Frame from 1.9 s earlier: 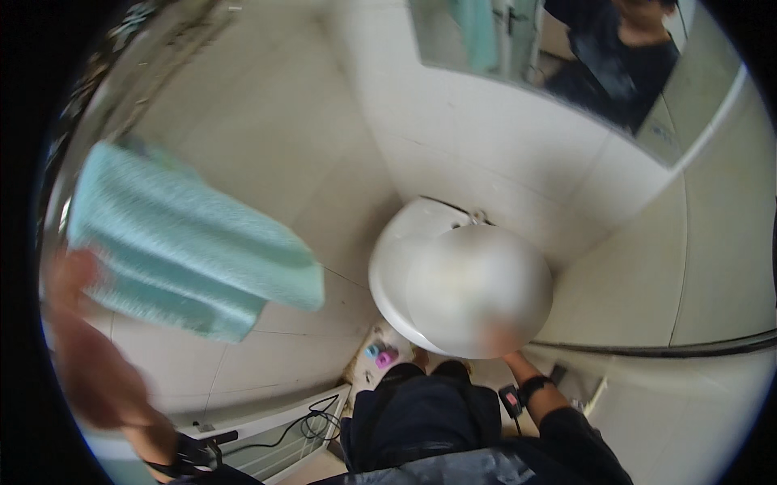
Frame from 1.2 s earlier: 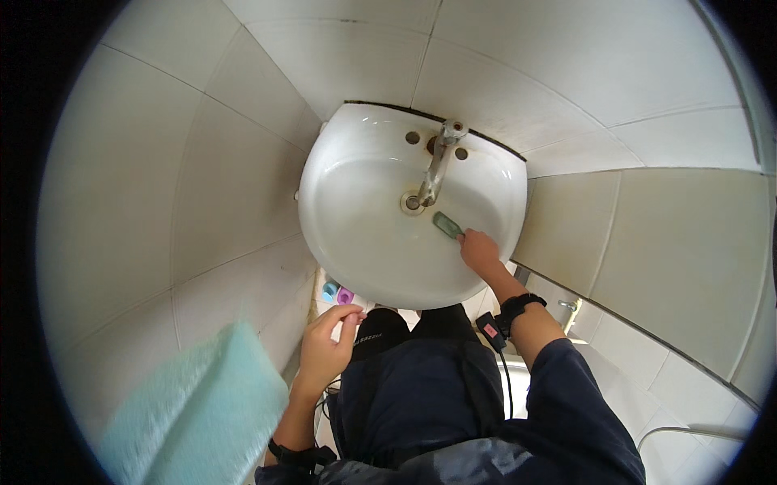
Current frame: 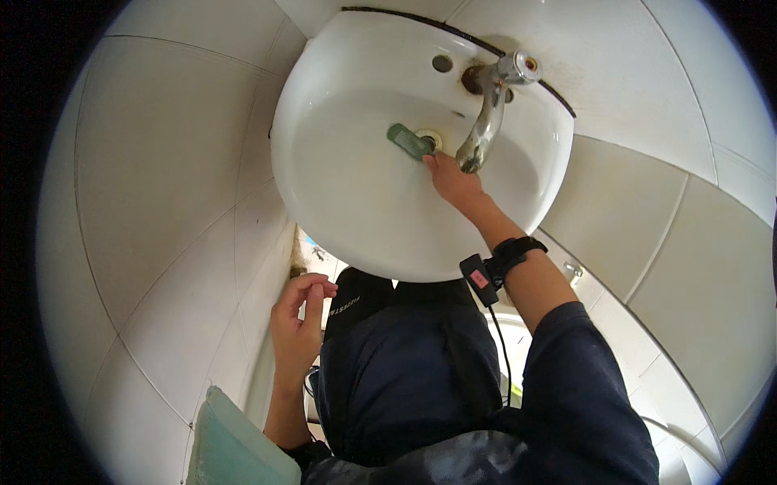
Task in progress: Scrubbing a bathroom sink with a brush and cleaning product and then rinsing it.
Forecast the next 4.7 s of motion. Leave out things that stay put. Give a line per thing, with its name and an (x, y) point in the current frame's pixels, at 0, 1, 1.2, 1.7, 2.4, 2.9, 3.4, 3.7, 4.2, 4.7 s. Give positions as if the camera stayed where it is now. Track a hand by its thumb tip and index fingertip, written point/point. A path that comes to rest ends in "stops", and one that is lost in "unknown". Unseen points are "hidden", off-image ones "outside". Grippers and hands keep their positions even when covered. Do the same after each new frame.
green scrub brush: (413, 144) (457, 146) (437, 128) (466, 149) (418, 134) (439, 166) (426, 163) (443, 155) (424, 139) (447, 137)
left hand: (318, 283)/(325, 275) (309, 292)/(316, 283) (314, 298)/(321, 290) (319, 300)/(326, 292) (324, 296)/(331, 288) (321, 298)/(329, 289) (322, 290)/(329, 283) (326, 287)/(335, 279) (326, 298)/(333, 290) (324, 304)/(330, 296)
right hand: (436, 159)/(445, 172) (465, 160)/(479, 160) (459, 143)/(472, 146) (480, 166)/(479, 169) (444, 156)/(453, 169) (450, 173)/(464, 181) (441, 181)/(455, 190) (448, 174)/(459, 178) (439, 152)/(460, 166) (466, 156)/(472, 155)

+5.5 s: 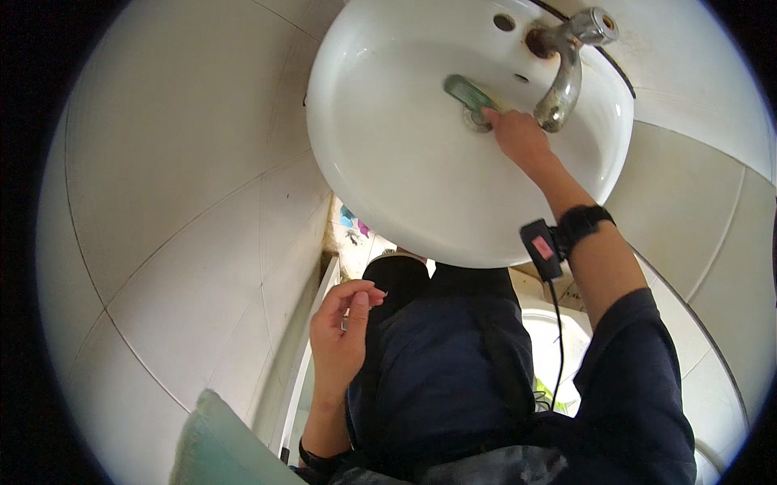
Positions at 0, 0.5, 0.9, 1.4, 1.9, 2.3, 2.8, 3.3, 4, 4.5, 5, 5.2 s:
green scrub brush: (472, 98) (492, 119) (506, 128) (498, 128) (471, 116) (475, 118) (465, 126) (484, 130) (459, 115) (501, 127) (474, 105) (514, 130)
left hand: (359, 292)/(366, 282) (349, 292)/(356, 283) (347, 286)/(356, 277) (351, 282)/(360, 274) (344, 277)/(353, 268) (337, 276)/(346, 268) (334, 283)/(343, 274) (339, 274)/(347, 267) unknown
right hand: (495, 115)/(502, 118) (513, 139)/(524, 143) (519, 146)/(525, 154) (510, 156)/(511, 157) (485, 141)/(494, 152) (493, 132)/(501, 138) (473, 147)/(493, 156) (493, 148)/(513, 152) (472, 127)/(492, 156) (511, 141)/(523, 159) (496, 115)/(516, 129) (519, 145)/(535, 149)

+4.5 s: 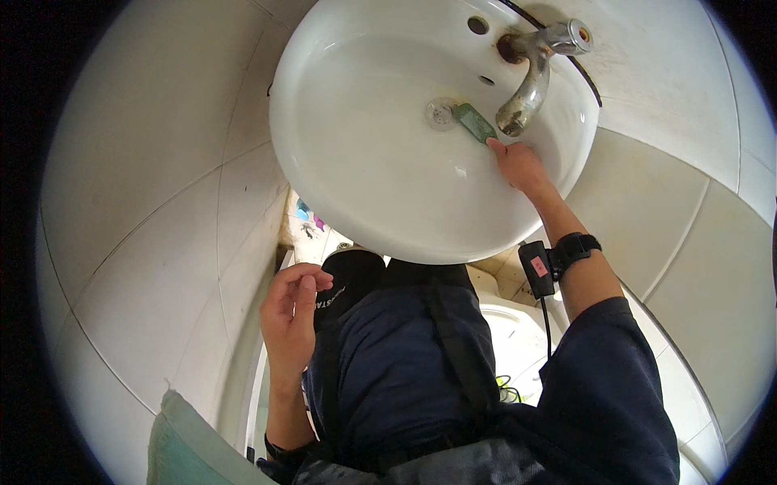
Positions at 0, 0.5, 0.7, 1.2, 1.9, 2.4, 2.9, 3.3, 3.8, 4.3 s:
green scrub brush: (477, 126) (452, 101) (489, 130) (465, 104) (483, 144) (429, 153) (463, 111) (408, 99) (393, 141) (357, 142)
left hand: (309, 277)/(317, 268) (312, 277)/(321, 269) (306, 274)/(317, 267) (313, 272)/(323, 264) (310, 264)/(321, 259) (310, 256)/(320, 248) (323, 252)/(335, 246) (306, 264)/(317, 256) (310, 270)/(321, 262) (301, 274)/(311, 264)
right hand: (486, 140)/(495, 159) (474, 114)/(491, 129) (493, 145)/(508, 150) (485, 121)/(493, 129) (491, 156)/(495, 192) (443, 168)/(456, 192) (482, 137)/(496, 142) (416, 117)/(430, 155) (405, 157)/(428, 189) (370, 150)/(396, 195)

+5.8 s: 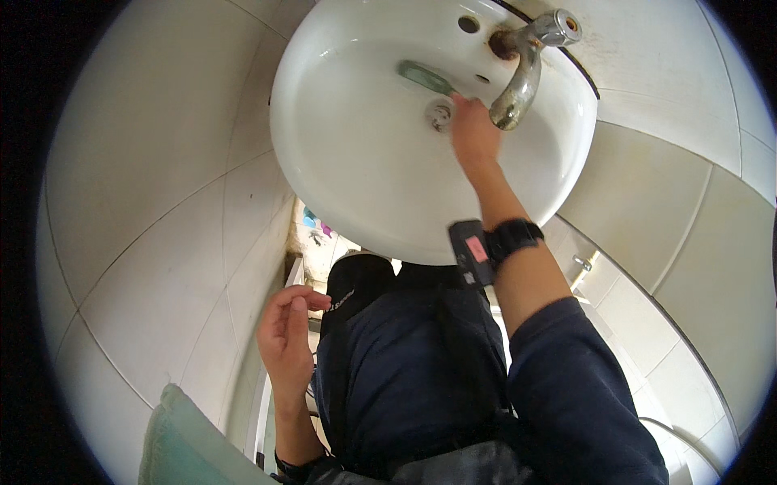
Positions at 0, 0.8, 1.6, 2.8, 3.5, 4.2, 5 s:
green scrub brush: (431, 80) (456, 76) (461, 80) (483, 157) (455, 172) (468, 145) (403, 171)
left hand: (298, 296)/(311, 286) (310, 290)/(322, 282) (307, 278)/(319, 272) (343, 258)/(353, 254) (561, 40)/(556, 9) (545, 35)/(537, 12) (556, 32)/outside
right hand: (458, 98)/(460, 109) (493, 103)/(491, 114) (492, 94)/(510, 128) (499, 171)/(500, 205) (474, 194)/(472, 198) (487, 162)/(485, 174) (427, 183)/(429, 195)

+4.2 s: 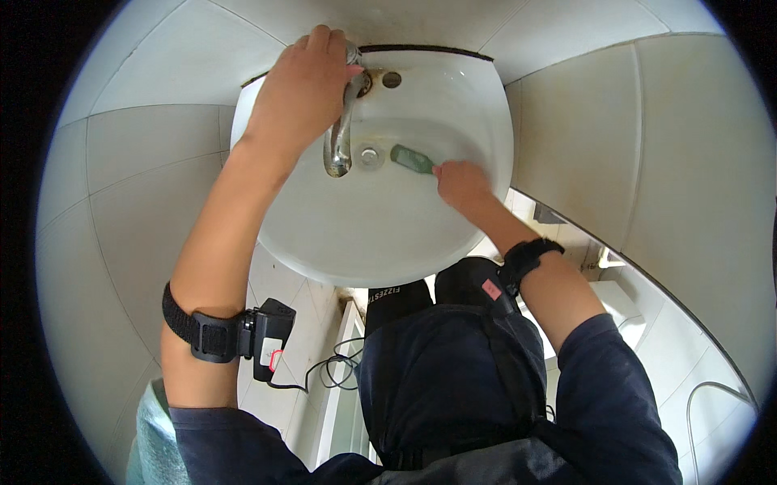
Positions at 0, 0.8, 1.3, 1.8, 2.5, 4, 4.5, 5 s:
green scrub brush: (416, 161) (365, 208) (383, 174) (384, 161) (396, 136) (406, 154) (376, 165) (398, 144)
left hand: (355, 61)/(339, 49) (363, 50)/(329, 44) (303, 317)/(310, 306) (303, 330)/(313, 320) (301, 326)/(316, 316) (298, 332)/(318, 322) (303, 327)/(323, 317) (306, 326)/(327, 316)
right hand: (438, 169)/(446, 179) (388, 210)/(399, 218) (382, 177)/(401, 182) (408, 159)/(430, 170) (428, 139)/(442, 143) (405, 157)/(429, 172) (373, 167)/(396, 191) (414, 157)/(438, 168)

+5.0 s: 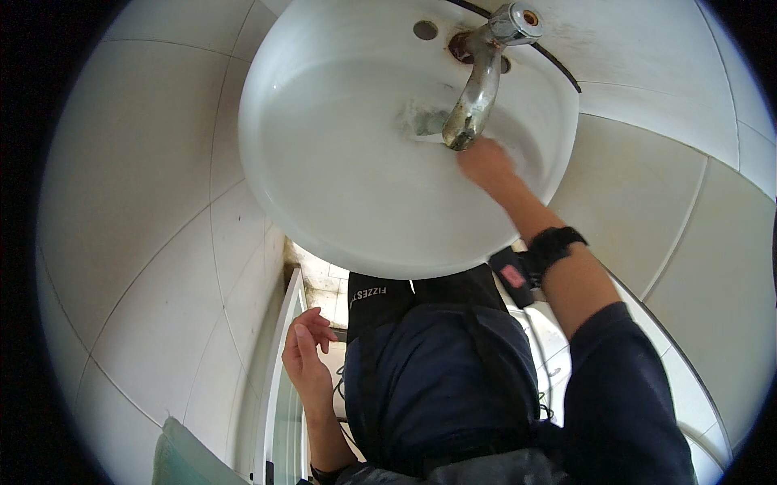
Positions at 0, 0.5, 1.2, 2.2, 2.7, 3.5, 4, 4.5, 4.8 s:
green scrub brush: (433, 124) (419, 156) (353, 204) (410, 121) (453, 186) (409, 144) (370, 111) (442, 182) (451, 193)
chrome faucet knob: (517, 24) (517, 24) (517, 24) (517, 24) (506, 18) (464, 22) (457, 27) stops
left hand: (295, 322)/(319, 310) (294, 326)/(318, 314) (300, 331)/(322, 317) (290, 326)/(311, 313) (532, 18)/outside (498, 32)/(452, 17) (363, 142)/(368, 144) (377, 123)/(395, 122) (392, 113)/(417, 107)
right hand: (450, 145)/(464, 163) (424, 158)/(442, 188) (374, 202)/(404, 230) (431, 133)/(441, 144) (466, 200)/(470, 204) (397, 140)/(406, 122) (380, 121)/(391, 108) (428, 140)/(432, 148) (449, 148)/(442, 157)

